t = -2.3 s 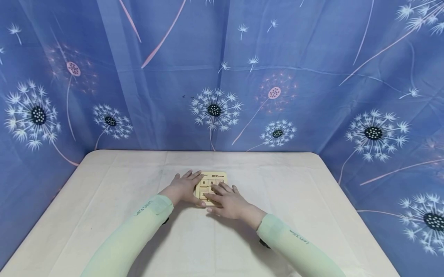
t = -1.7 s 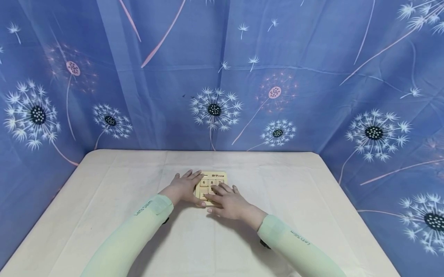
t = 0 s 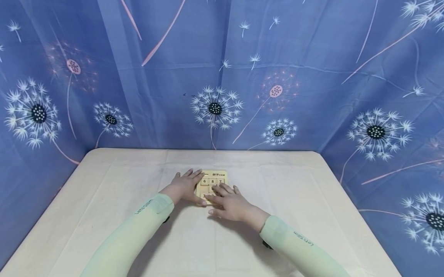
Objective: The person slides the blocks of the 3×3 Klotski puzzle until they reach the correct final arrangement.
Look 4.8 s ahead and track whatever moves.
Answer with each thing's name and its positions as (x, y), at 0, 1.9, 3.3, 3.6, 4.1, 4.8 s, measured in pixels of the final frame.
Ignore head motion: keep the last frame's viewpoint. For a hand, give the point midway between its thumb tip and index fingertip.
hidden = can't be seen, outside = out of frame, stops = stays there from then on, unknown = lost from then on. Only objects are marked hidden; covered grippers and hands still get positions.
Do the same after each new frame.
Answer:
right hand: (209, 204) (208, 188) (209, 189) (209, 189) (208, 192) (209, 194)

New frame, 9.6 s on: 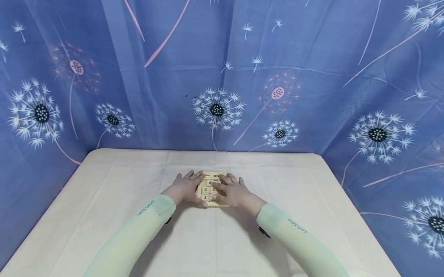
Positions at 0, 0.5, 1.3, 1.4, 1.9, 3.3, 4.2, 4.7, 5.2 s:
right hand: (213, 190) (211, 190) (210, 190) (210, 189) (222, 187) (224, 190) (220, 190) (219, 190) unknown

